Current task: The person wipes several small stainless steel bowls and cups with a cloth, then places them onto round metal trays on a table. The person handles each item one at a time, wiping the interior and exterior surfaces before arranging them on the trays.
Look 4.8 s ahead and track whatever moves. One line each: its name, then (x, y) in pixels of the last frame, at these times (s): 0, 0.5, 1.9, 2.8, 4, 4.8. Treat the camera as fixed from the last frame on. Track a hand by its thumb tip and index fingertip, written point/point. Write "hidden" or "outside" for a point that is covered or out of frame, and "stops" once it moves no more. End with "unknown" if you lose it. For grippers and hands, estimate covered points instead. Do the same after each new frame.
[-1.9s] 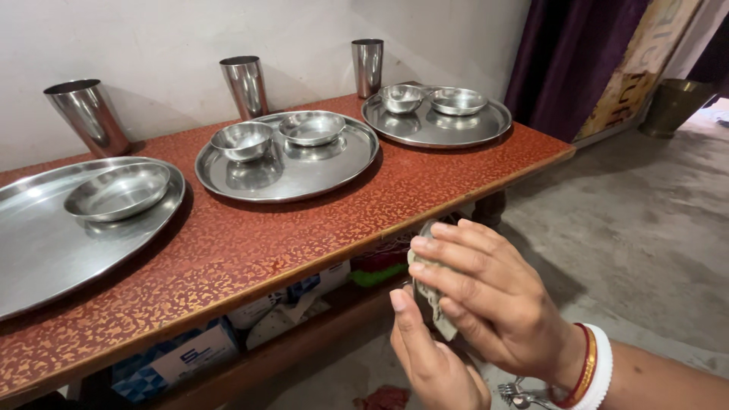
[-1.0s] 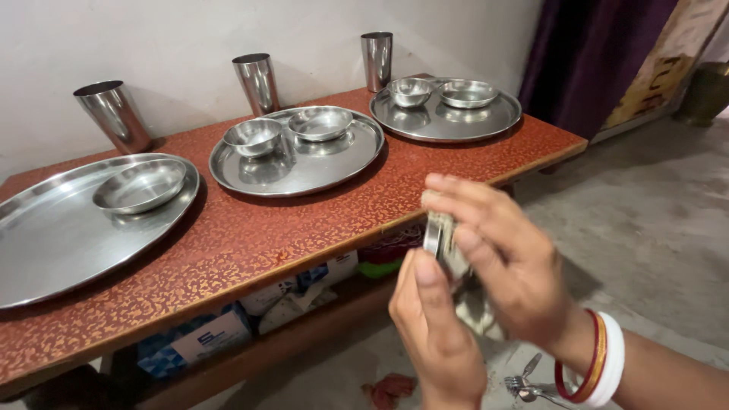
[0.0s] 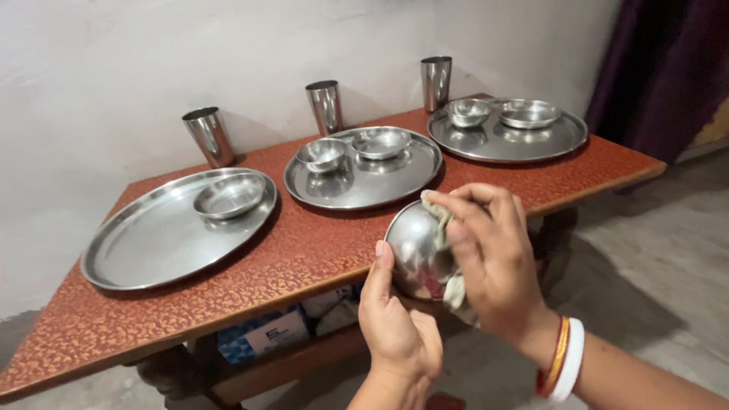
small stainless steel bowl: (419, 251) (379, 232) (385, 239) (421, 272) (372, 253) (402, 301)
beige wiping cloth: (451, 256) (405, 233) (458, 243) (474, 281) (416, 307) (425, 250)
left hand: (377, 244)/(403, 234) (334, 241)/(364, 222) (345, 243)/(378, 255) (351, 245)/(369, 285) (328, 256)/(345, 225) (343, 263)/(395, 255)
right hand: (450, 229)/(435, 199) (422, 265)/(401, 242) (465, 200)/(438, 195) (485, 213)/(453, 240) (403, 311)/(402, 284) (449, 262)/(423, 244)

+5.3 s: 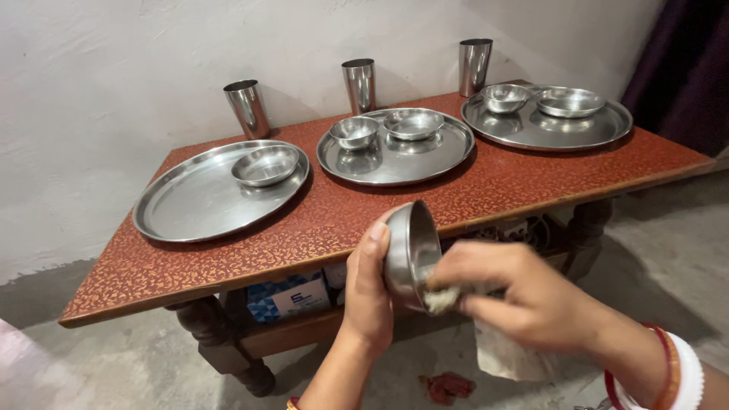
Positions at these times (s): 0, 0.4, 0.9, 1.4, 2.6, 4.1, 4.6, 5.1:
small stainless steel bowl: (412, 255) (420, 261) (413, 260) (427, 270) (405, 277) (409, 277) (405, 272) (411, 264)
beige wiping cloth: (484, 325) (454, 325) (447, 315) (473, 342) (412, 294) (436, 264) (468, 295) (415, 327)
left hand: (377, 228)/(409, 208) (393, 232)/(430, 231) (381, 230)/(422, 233) (395, 245)/(432, 224) (373, 245)/(407, 240) (371, 243)/(411, 241) (367, 243)/(405, 241) (372, 240)/(409, 245)
right hand: (472, 295)/(441, 272) (445, 291)/(426, 266) (436, 291)/(417, 266) (452, 287)/(423, 274) (453, 307)/(420, 278) (486, 274)/(433, 247) (474, 295)/(434, 260) (470, 328)/(410, 318)

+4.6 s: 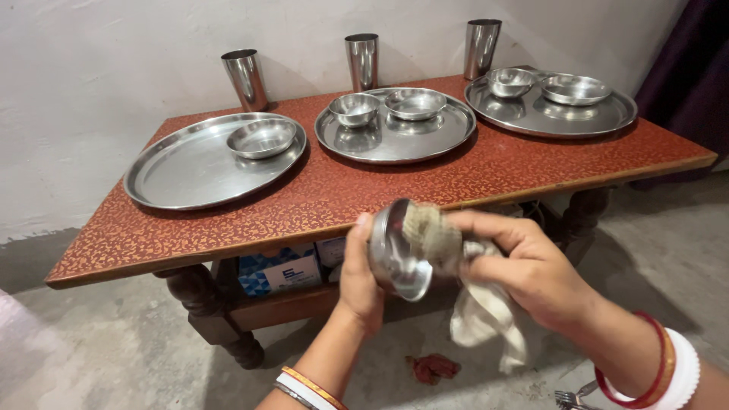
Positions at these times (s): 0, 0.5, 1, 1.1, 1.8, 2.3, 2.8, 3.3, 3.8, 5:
small stainless steel bowl: (400, 251) (406, 244) (404, 243) (401, 242) (424, 240) (429, 230) (436, 231) (441, 233) (431, 229) (285, 185)
beige wiping cloth: (461, 273) (407, 303) (445, 271) (456, 285) (510, 357) (500, 389) hidden hidden hidden hidden
left hand: (363, 219)/(400, 220) (368, 218)/(404, 225) (361, 213)/(403, 218) (361, 214)/(399, 216) (381, 210)/(424, 213) (381, 202)/(422, 201) (394, 204)/(431, 204) (411, 210)/(421, 193) (409, 223)/(401, 185) (262, 218)/(244, 169)
right hand: (468, 274)/(429, 238) (462, 306)/(403, 294) (481, 274)/(436, 251) (472, 289)/(430, 268) (496, 337)/(489, 329) (491, 367)/(499, 352) (495, 324)/(489, 308) (493, 294)/(473, 254) (479, 265)/(462, 229) (331, 185)/(323, 153)

